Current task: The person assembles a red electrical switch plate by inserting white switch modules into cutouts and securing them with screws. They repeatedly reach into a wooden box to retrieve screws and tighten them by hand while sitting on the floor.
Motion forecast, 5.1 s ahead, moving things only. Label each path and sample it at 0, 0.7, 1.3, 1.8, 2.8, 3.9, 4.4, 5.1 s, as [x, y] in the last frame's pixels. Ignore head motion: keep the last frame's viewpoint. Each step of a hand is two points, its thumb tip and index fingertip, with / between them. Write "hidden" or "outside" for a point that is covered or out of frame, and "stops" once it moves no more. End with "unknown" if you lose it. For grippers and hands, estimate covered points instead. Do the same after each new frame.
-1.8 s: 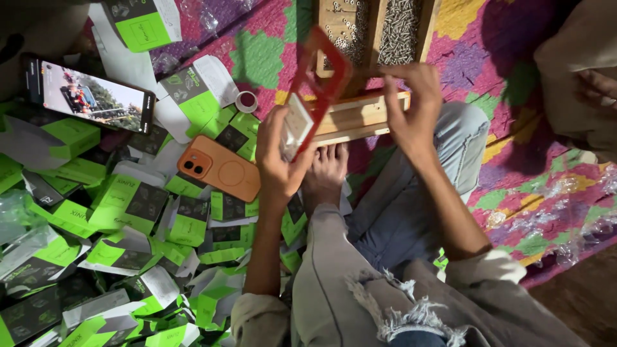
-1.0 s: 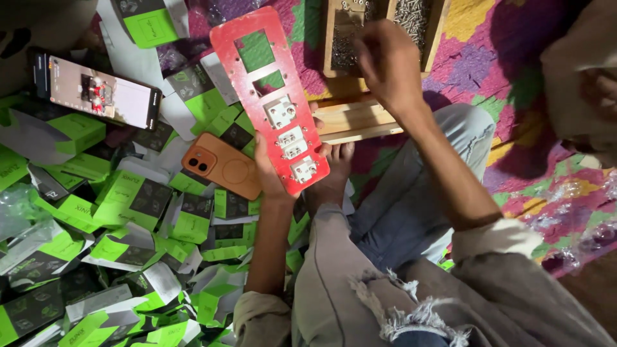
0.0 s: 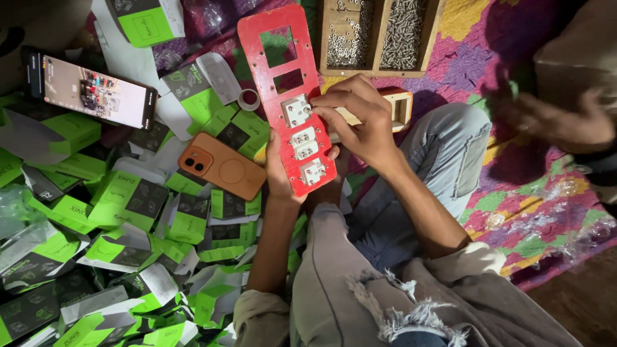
red electrical switch plate: [289, 100] [285, 97] [287, 99] [286, 98] [286, 97] [303, 96] [309, 111] [306, 112]
left hand: [268, 130]/[308, 112] [261, 129]/[304, 110] [262, 129]/[304, 109] [260, 128]/[303, 110] [260, 129]/[306, 111] [301, 138]/[278, 104] [315, 126]/[311, 114] [312, 127]/[306, 113]
right hand: [319, 111]/[319, 99] [320, 143]/[318, 115] [317, 141]/[321, 120] [315, 143]/[318, 108] [315, 140]/[321, 101] [329, 150]/[331, 103] [359, 117]/[358, 96] [407, 42]/[393, 25]

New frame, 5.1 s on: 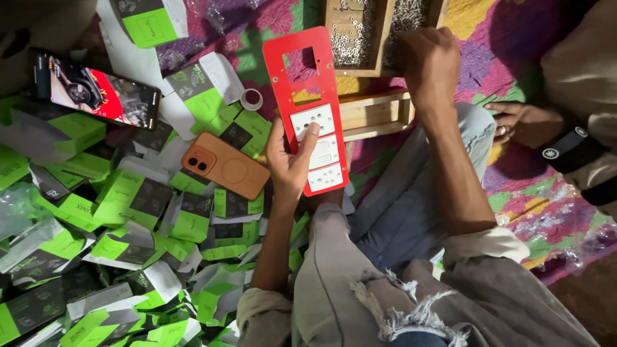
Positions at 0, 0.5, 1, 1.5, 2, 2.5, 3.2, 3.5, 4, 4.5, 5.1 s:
red electrical switch plate: [308, 112] [311, 113] [313, 113] [315, 113] [324, 113] [312, 108] [299, 87] [293, 99] [311, 98] [314, 100] [314, 123]
left hand: [314, 126]/[308, 113] [317, 130]/[313, 115] [320, 130]/[314, 120] [322, 129]/[311, 123] [329, 132]/[317, 122] [324, 129]/[293, 100] [318, 132]/[299, 101] [274, 132]/[280, 99] [280, 135]/[290, 94] [284, 135]/[298, 99] [262, 135]/[313, 108]
right hand: [410, 41]/[395, 25] [410, 30]/[412, 31] [397, 67]/[402, 67] [355, 126]/[353, 121] [349, 123]/[351, 117] [339, 127]/[338, 124] [329, 121]/[326, 108] [337, 38]/[324, 20] [335, 33]/[324, 22] unknown

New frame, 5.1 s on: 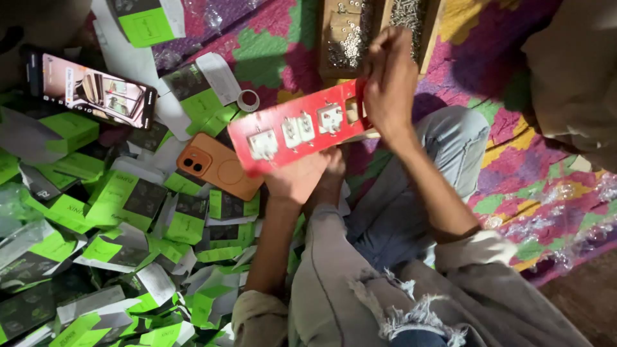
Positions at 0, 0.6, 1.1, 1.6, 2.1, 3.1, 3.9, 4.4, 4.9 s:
red electrical switch plate: [310, 123] [344, 84] [298, 87] [295, 88] [301, 89] [305, 90] [294, 88] stops
left hand: [258, 135]/[309, 109] [327, 167]/[332, 114] [288, 141]/[321, 96] [277, 133]/[312, 109] [278, 132]/[316, 111] [281, 133]/[319, 110] [270, 131]/[312, 107] [269, 130]/[313, 106] [272, 132]/[316, 111]
right hand: [379, 41]/[376, 39] [354, 121]/[356, 119] [388, 109]/[393, 106] [351, 119]/[353, 108] [336, 115]/[337, 104] [331, 124]/[344, 100] [325, 149]/[335, 122] [324, 150]/[334, 113] [323, 151]/[339, 113]

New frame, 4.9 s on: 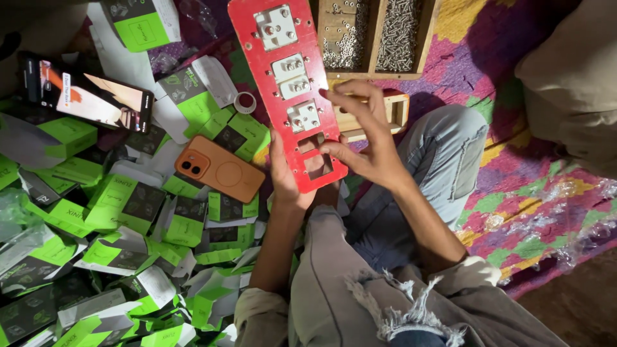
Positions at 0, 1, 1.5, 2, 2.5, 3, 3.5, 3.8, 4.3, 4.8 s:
red electrical switch plate: [292, 89] [331, 121] [325, 127] [321, 126] [321, 113] [315, 114] [312, 115] stops
white switch module: hidden hidden hidden [469, 8] [355, 111] [348, 103] [344, 106] stops
left hand: [269, 133]/[313, 111] [272, 133]/[263, 120] [290, 142]/[284, 133] [285, 142]/[278, 133] [276, 139]/[266, 127] [274, 142]/[260, 129] [266, 142]/[249, 128] stops
right hand: [321, 151]/[335, 113] [394, 99]/[383, 98] unknown

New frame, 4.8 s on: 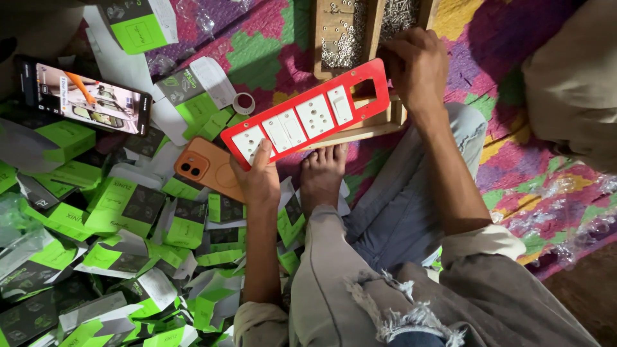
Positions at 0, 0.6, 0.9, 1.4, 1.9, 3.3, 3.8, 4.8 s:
red electrical switch plate: [308, 115] [308, 115] [311, 115] [314, 117] [314, 119] [316, 112] [317, 127] [263, 129]
white switch module: [340, 105] [341, 104] [345, 103] [345, 105] [344, 105] [351, 108] [344, 124] [257, 112]
left hand: [264, 143]/[246, 131] [266, 143]/[252, 131] [269, 144]/[249, 134] [273, 146]/[254, 135] [275, 149]/[255, 139] [265, 141]/[217, 123] [342, 156]/[337, 115] [230, 134]/[265, 99]
right hand: [386, 47]/[380, 34] [393, 68]/[397, 57] [353, 104]/[357, 89] [353, 99]/[354, 85] [349, 95]/[353, 70] [381, 75]/[377, 75] [371, 92]/[368, 89] [346, 19]/[340, 7]

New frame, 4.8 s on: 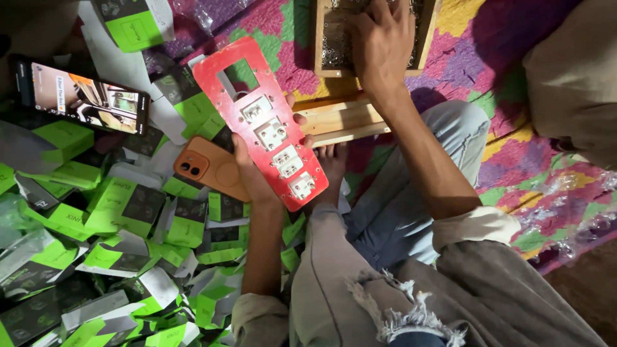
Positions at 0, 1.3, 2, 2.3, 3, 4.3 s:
red electrical switch plate: [262, 126] [292, 126] stops
white switch module: [256, 110] [289, 109] [290, 109] [288, 109] [284, 108] [283, 118]
left hand: [230, 132]/[265, 96] [259, 131]/[301, 109] [260, 132]/[303, 112] [258, 132]/[305, 115] [255, 132]/[297, 108] [290, 122]/[277, 104]
right hand: [347, 14]/[340, 2] [313, 107]/[312, 95] [311, 109]/[313, 97] [309, 118]/[315, 102] [310, 138]/[310, 103] [313, 161]/[310, 109]

